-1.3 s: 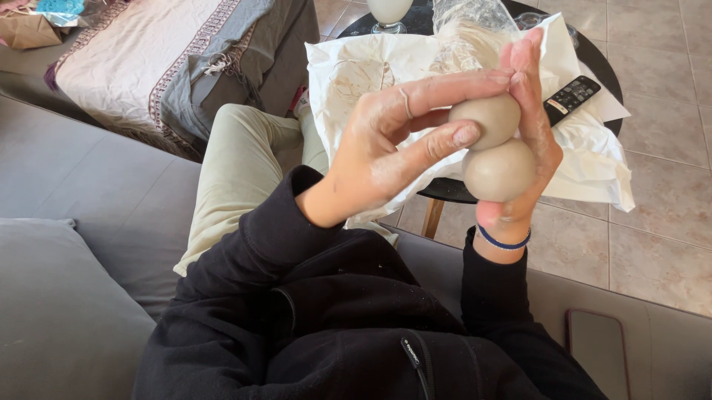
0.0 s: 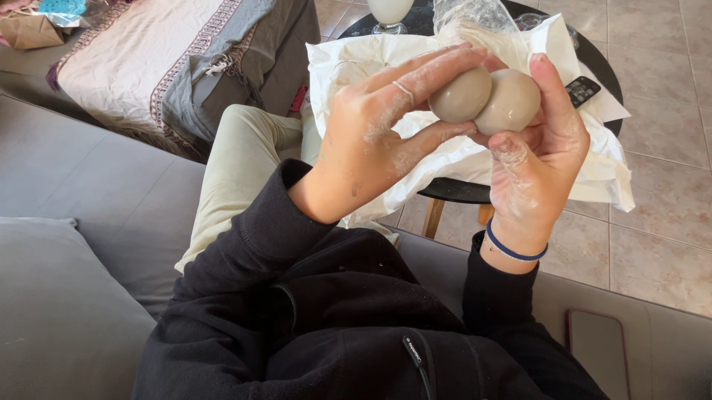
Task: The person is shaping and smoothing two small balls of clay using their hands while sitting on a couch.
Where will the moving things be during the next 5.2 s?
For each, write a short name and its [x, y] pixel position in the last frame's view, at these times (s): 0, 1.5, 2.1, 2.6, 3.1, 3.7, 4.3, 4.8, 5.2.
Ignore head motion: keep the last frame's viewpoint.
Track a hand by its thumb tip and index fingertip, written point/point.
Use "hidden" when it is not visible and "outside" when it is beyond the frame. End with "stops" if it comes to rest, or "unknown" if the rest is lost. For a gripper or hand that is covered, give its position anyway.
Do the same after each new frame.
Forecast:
pair of joined clay balls: [484, 98] [489, 70] [468, 100] [467, 110] [475, 120] [469, 126] [501, 148] [512, 150] [425, 145]
left hand: [471, 129]/[471, 57] [471, 132]/[452, 38] [464, 133]/[468, 60] [450, 130]/[469, 64] [460, 132]/[488, 85] [459, 136]/[481, 91] [465, 176]/[531, 114] [423, 122]/[460, 73] [394, 92]/[460, 78]
right hand: [504, 139]/[537, 65] [533, 93]/[524, 43] [530, 102]/[459, 62] [490, 122]/[482, 55] [484, 148]/[469, 83] [473, 155]/[461, 83] [563, 114]/[510, 82] [555, 141]/[520, 100] [520, 217]/[494, 89]

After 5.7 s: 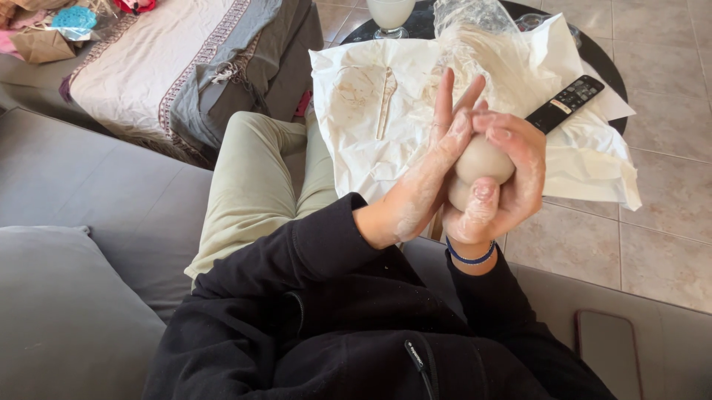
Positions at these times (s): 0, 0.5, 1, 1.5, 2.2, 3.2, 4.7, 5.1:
pair of joined clay balls: [479, 172] [476, 146] [407, 158] [449, 163] [504, 156] [487, 122] [512, 165] [501, 155]
left hand: [446, 119]/[451, 66] [414, 109]/[463, 97] [370, 97]/[431, 78] [427, 117]/[475, 82] [475, 158]/[491, 111] [453, 126]/[481, 115] [483, 188]/[500, 146] [477, 176]/[496, 138]
right hand: [481, 186]/[486, 122] [491, 141]/[479, 112] [398, 196]/[386, 95] [457, 156]/[449, 122] [576, 164]/[529, 120] [500, 121]/[492, 79] [584, 153]/[521, 153] [571, 150]/[540, 141]

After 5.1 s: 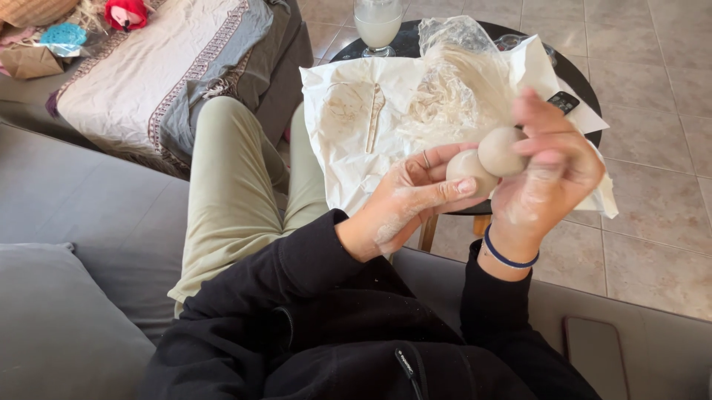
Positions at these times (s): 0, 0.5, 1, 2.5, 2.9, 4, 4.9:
pair of joined clay balls: [487, 163] [481, 156] [474, 159] [465, 163] [470, 171] [446, 184] [460, 202]
left hand: [465, 184]/[482, 148] [459, 185]/[468, 141] [456, 186]/[465, 140] [450, 184]/[469, 143] [436, 158]/[470, 143] [437, 212]/[441, 92] [449, 224]/[440, 105]
right hand: [551, 158]/[523, 150] [496, 156]/[480, 117] [530, 150]/[505, 142] [415, 203]/[479, 129] [424, 222]/[490, 139] [397, 201]/[459, 146] [415, 252]/[479, 157]

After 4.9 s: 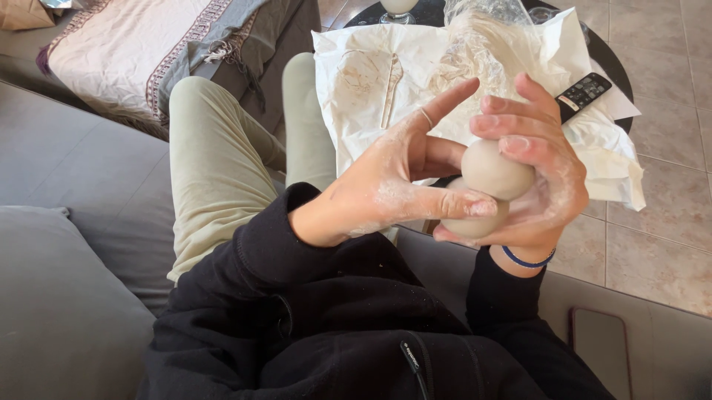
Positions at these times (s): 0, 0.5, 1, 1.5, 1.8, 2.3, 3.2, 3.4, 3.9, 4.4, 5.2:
pair of joined clay balls: [486, 189] [491, 191] [489, 189] [498, 174] [489, 183] [462, 174] [455, 169] [459, 173] [461, 182] [497, 217] [479, 178]
left hand: [475, 212]/[467, 82] [470, 201]/[490, 102] [462, 186]/[490, 112] [457, 149]/[484, 105] [446, 132]/[480, 107] [472, 206]/[471, 74] [479, 207]/[454, 65] [481, 210]/[459, 70] [481, 220]/[495, 103] [472, 227]/[511, 120] [473, 216]/[492, 119]
right hand: [431, 241]/[515, 141] [437, 246]/[517, 137] [440, 254]/[517, 131] [441, 219]/[525, 116] [433, 228]/[508, 125] [410, 212]/[493, 92] [415, 176]/[465, 121] [407, 172]/[468, 128] [426, 184]/[468, 135] [459, 272]/[520, 159] [433, 225]/[494, 126]

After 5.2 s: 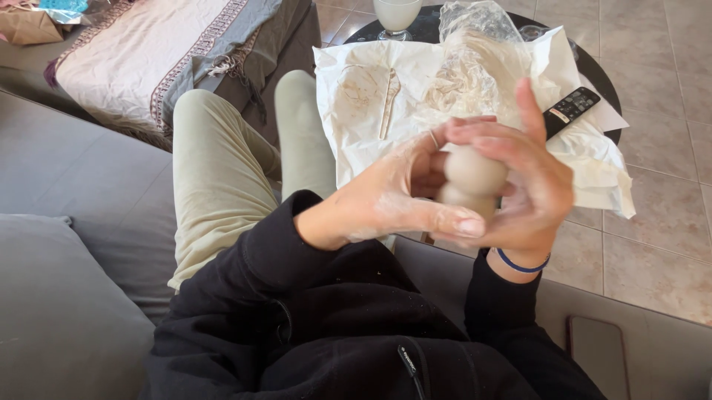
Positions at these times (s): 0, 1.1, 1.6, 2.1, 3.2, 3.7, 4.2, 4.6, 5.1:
pair of joined clay balls: [473, 186] [487, 204] [495, 213] [513, 208] [460, 174] [485, 209] [489, 237] [517, 187] [389, 167]
left hand: [467, 221]/[485, 131] [462, 211]/[485, 131] [459, 206]/[484, 133] [449, 185]/[486, 123] [466, 196]/[461, 112] [467, 220]/[491, 134] [457, 237]/[496, 163] [441, 152]/[448, 113] [392, 163]/[401, 135]
right hand: [430, 230]/[486, 138] [449, 257]/[501, 143] [458, 270]/[516, 152] [468, 252]/[542, 148] [417, 212]/[467, 122] [443, 250]/[492, 157] [472, 296]/[503, 182] [479, 244]/[519, 133] [520, 228]/[511, 85]

